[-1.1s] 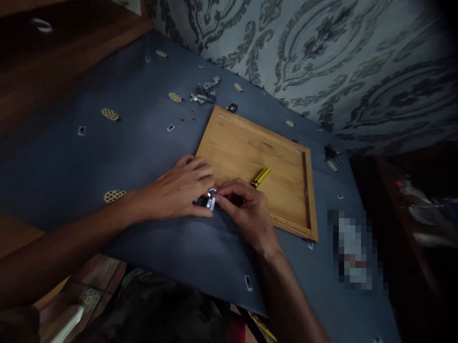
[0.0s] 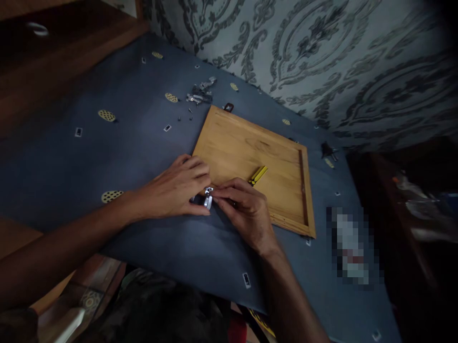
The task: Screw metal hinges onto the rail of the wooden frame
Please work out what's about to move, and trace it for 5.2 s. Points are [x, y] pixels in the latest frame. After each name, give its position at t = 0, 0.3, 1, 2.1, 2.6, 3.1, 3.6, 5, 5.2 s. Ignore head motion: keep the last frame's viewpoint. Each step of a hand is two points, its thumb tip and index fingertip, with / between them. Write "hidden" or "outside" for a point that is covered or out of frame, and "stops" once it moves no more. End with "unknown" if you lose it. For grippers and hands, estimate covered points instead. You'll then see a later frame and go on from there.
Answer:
yellow and black screwdriver: [256, 177] [256, 177] [256, 177] [252, 177] [292, 169] [293, 188] [241, 195] [231, 198] [232, 199]
right hand: [215, 195]/[207, 196] [215, 196]/[206, 198] [214, 197]/[205, 198] [247, 179]/[256, 166] [275, 174]/[264, 168] [267, 176]/[263, 182] [218, 194]/[219, 197] [214, 196]/[218, 209] [214, 196]/[220, 209]

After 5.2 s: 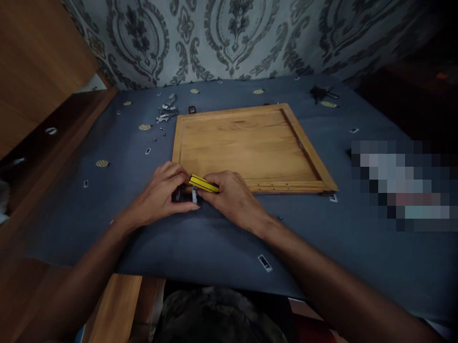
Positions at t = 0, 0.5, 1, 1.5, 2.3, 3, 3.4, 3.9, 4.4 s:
yellow and black screwdriver: [210, 186] [215, 177] [233, 155] [233, 156] [228, 158] [215, 156] [200, 150] [206, 153] [203, 156]
right hand: [201, 191]/[206, 200] [200, 177]/[213, 188] [218, 141]/[226, 170] [216, 146]/[226, 172] [210, 148]/[221, 177] [187, 153]/[205, 172] [175, 142]/[191, 154] [192, 143]/[200, 163] [184, 151]/[208, 169]

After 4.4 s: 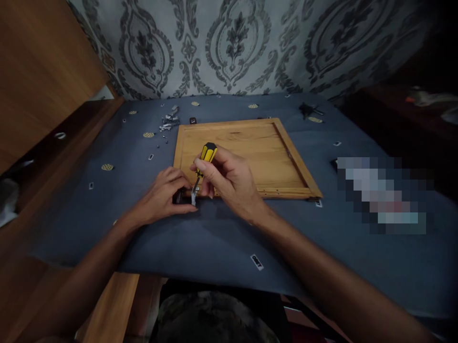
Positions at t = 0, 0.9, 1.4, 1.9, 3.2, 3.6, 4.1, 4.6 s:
yellow and black screwdriver: [204, 163] [194, 161] [194, 166] [193, 168] [202, 161] [201, 163] [182, 165] [171, 163]
right hand: [189, 158]/[207, 174] [178, 164]/[193, 164] [177, 173]/[199, 171] [175, 177]/[194, 171] [182, 164]/[202, 164] [182, 166]/[201, 165] [168, 172]/[179, 168] [153, 172]/[173, 165]

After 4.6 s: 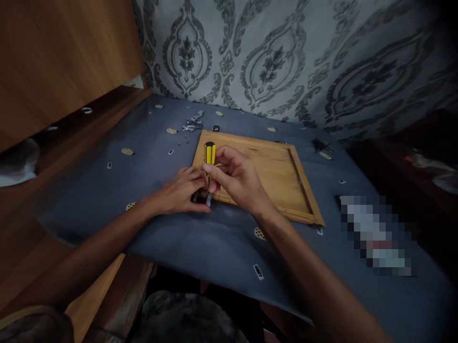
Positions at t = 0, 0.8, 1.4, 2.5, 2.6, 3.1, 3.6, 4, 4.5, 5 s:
yellow and black screwdriver: [210, 163] [208, 167] [228, 159] [224, 162] [224, 163] [233, 167] [236, 168] [232, 169] [226, 170] [230, 173]
right hand: [196, 167]/[207, 165] [194, 175]/[205, 173] [211, 160]/[230, 164] [209, 163]/[223, 166] [211, 163]/[223, 167] [225, 164]/[231, 166] [225, 165]/[231, 168] [221, 168]/[228, 170] [208, 171]/[228, 175] [216, 172]/[231, 178]

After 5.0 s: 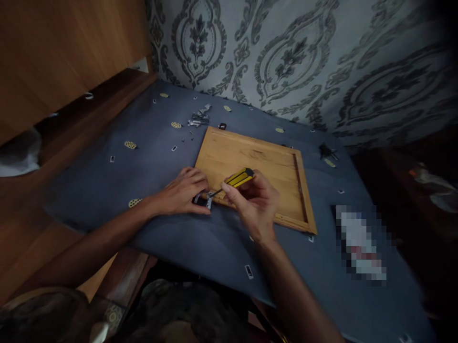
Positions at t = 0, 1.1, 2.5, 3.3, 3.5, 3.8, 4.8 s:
yellow and black screwdriver: [234, 182] [238, 178] [234, 180] [235, 185] [230, 182] [246, 181] [233, 185]
right hand: [220, 181]/[234, 186] [226, 180]/[235, 182] [223, 182]/[225, 174] [217, 187]/[234, 186] [218, 188]/[222, 184] [232, 181]/[239, 181] [219, 189]/[227, 189]

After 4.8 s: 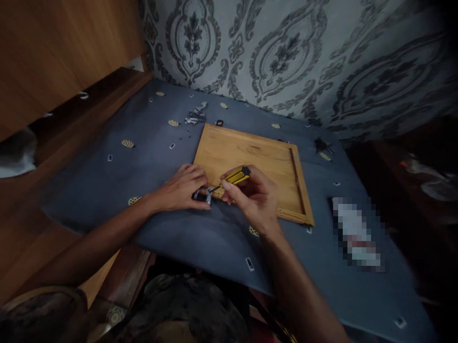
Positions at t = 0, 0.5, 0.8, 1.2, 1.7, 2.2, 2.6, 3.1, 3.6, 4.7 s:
yellow and black screwdriver: [232, 178] [232, 176] [223, 170] [214, 165] [222, 167] [241, 171] [237, 174] [233, 175] [231, 175] [240, 176]
right hand: [218, 182]/[226, 183] [220, 181]/[222, 176] [211, 180]/[215, 173] [201, 172]/[214, 169] [204, 173]/[226, 172] [225, 171]/[243, 178] [222, 174]/[236, 178] [217, 178]/[224, 173] [216, 175]/[230, 187] [224, 178]/[230, 185]

